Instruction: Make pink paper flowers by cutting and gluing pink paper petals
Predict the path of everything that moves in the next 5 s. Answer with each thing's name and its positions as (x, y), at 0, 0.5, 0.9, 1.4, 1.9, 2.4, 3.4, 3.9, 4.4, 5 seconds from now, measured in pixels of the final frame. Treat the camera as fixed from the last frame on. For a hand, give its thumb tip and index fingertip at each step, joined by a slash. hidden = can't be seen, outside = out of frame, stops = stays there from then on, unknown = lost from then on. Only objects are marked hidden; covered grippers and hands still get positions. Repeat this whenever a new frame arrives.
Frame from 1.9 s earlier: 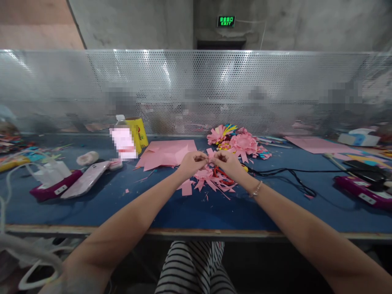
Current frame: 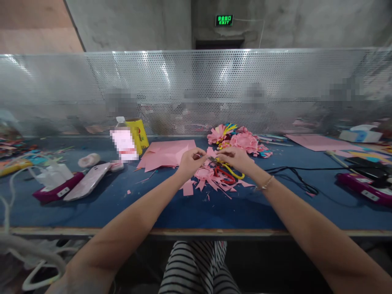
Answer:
yellow hot glue gun: (229, 160) (233, 160) (231, 155) (227, 139) (226, 140) (226, 141) (228, 138) (246, 151) (263, 164) (263, 164)
right hand: (218, 156)/(218, 158) (233, 166)/(237, 168) (232, 160)/(227, 158) (227, 151)/(235, 145) (230, 151)/(235, 145) stops

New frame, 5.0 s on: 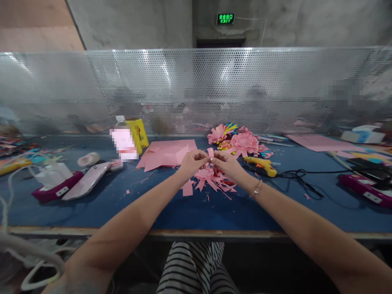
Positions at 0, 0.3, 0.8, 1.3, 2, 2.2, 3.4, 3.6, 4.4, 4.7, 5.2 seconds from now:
pink paper flower with ribbon tails: (205, 175) (205, 175) (205, 175) (205, 176) (208, 162) (207, 161) (208, 162) (208, 161) (209, 161) stops
small pink paper petal: (210, 156) (211, 155) (217, 152) (219, 151) (218, 153) (218, 154) (219, 157) hidden hidden hidden hidden
left hand: (212, 159)/(207, 160) (212, 159)/(210, 160) (205, 163)/(204, 159) (197, 172)/(198, 170) (202, 155)/(202, 152) (202, 153)/(203, 150) (206, 158)/(203, 150) (206, 158)/(203, 150) (206, 158)/(205, 152) (206, 158)/(205, 152) (207, 159)/(203, 156)
right hand: (211, 159)/(211, 158) (212, 158)/(212, 159) (217, 154)/(217, 155) (220, 153)/(221, 155) (223, 154)/(223, 153) (220, 157)/(221, 158) (220, 154)/(218, 154) (220, 157)/(218, 153) (220, 161)/(217, 156) stops

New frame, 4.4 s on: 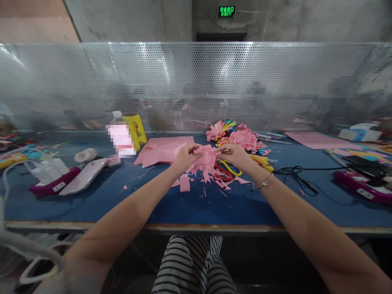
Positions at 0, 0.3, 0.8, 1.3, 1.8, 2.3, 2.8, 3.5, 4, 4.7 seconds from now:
pink paper flower with ribbon tails: (206, 157) (206, 157) (207, 154) (207, 151) (208, 151) (207, 154) (205, 155) (205, 152) stops
left hand: (203, 154)/(203, 148) (203, 154)/(203, 148) (204, 156)/(201, 152) (196, 155)/(200, 157) (195, 157)/(201, 158) (204, 154)/(201, 151) (204, 153)/(201, 149) (204, 154)/(200, 153) (200, 153)/(203, 158) (202, 155)/(205, 159)

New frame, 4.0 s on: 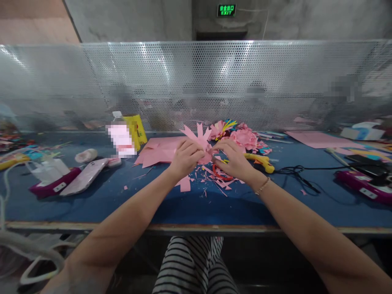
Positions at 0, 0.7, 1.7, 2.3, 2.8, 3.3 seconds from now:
pink paper flower with ribbon tails: (204, 148) (204, 151) (199, 151) (201, 157) (203, 161) (207, 157)
left hand: (200, 153)/(203, 158) (202, 154)/(205, 159) (200, 146)/(198, 145) (205, 154)/(204, 150) (207, 156)/(204, 155) (188, 139)/(193, 146)
right hand: (215, 159)/(211, 151) (218, 159)/(210, 156) (219, 152)/(217, 154) (213, 154)/(214, 157) (214, 155)/(215, 158) (217, 155)/(219, 152)

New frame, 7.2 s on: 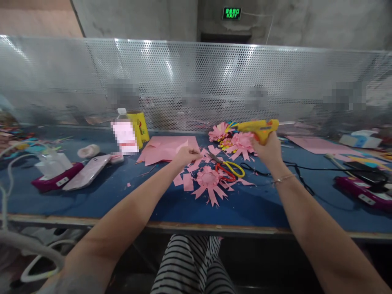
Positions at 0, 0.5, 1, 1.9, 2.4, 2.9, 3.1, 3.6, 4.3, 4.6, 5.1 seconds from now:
yellow hot glue gun: (260, 129) (235, 143) (233, 144) (232, 144) (235, 159) (250, 168) stops
small pink paper petal: (202, 153) (205, 154) (206, 154) (201, 150) (202, 150) (208, 153) (210, 152) (211, 153) stops
left hand: (203, 157)/(200, 155) (206, 158)/(203, 159) (209, 158)/(203, 160) (202, 152)/(200, 152) (202, 151)/(201, 151) (208, 155)/(206, 154) (209, 156)/(207, 156) (210, 157)/(208, 157) stops
right hand: (252, 138)/(258, 132) (234, 152)/(237, 143) (234, 153)/(234, 145) (231, 154)/(234, 143) (232, 159)/(234, 159) (216, 162)/(215, 156) (216, 161)/(214, 159) (216, 161)/(213, 159) (214, 156)/(217, 160) stops

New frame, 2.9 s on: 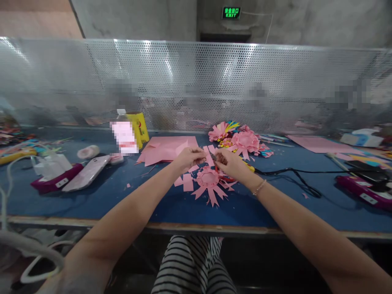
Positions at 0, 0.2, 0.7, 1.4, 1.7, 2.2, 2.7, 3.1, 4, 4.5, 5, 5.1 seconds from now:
left hand: (207, 155)/(205, 154) (208, 156)/(207, 156) (210, 157)/(207, 157) (209, 158)/(209, 157) (208, 159)/(210, 158) (208, 158)/(210, 156) (213, 157)/(210, 159) (212, 156)/(209, 157) (212, 157)/(210, 158) (212, 158)/(210, 159) (215, 160)/(212, 160) (215, 160)/(212, 160)
right hand: (215, 162)/(214, 156) (215, 161)/(214, 159) (215, 161)/(213, 159) (213, 156)/(217, 160) (214, 156)/(217, 159) (213, 156)/(218, 158) (215, 155)/(217, 157) stops

